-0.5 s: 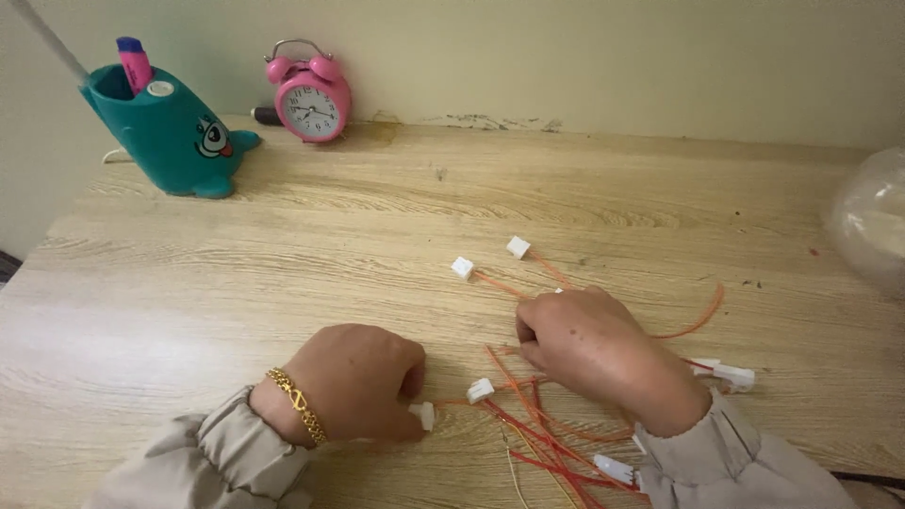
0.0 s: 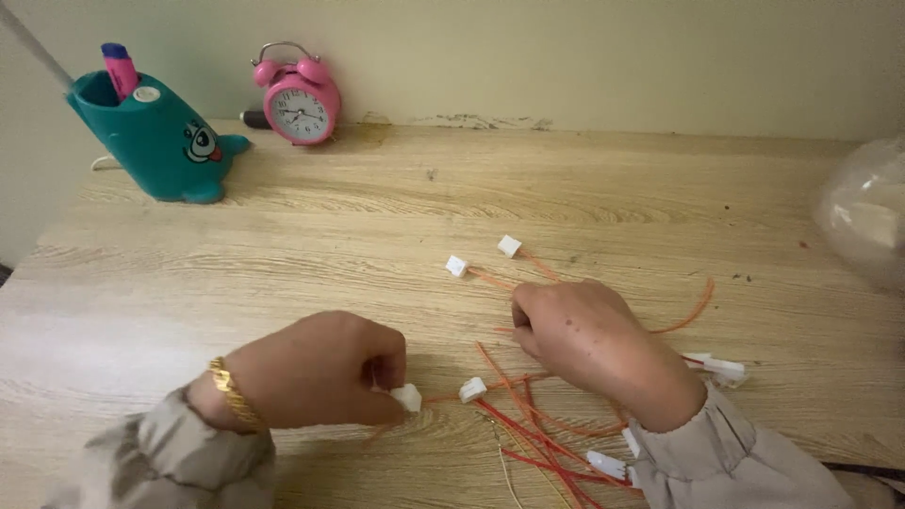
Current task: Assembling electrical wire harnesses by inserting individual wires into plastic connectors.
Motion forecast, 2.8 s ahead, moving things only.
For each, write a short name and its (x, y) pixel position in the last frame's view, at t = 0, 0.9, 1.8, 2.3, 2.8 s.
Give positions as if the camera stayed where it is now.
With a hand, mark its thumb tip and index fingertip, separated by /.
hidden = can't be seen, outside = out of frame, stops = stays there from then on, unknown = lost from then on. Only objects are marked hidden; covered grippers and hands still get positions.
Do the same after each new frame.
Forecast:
small white plastic connector: (407, 397) (480, 247) (480, 259) stops
thin orange-red wire: (508, 332) (511, 271) (500, 264) stops
left hand: (397, 416)/(386, 393) (479, 258)/(480, 236) (478, 267)/(481, 253) (480, 267)/(478, 249) (472, 258)/(476, 247)
right hand: (518, 333)/(533, 331) (525, 284)/(527, 280) (504, 267)/(497, 260) (507, 271)/(510, 268) (504, 262)/(508, 265)

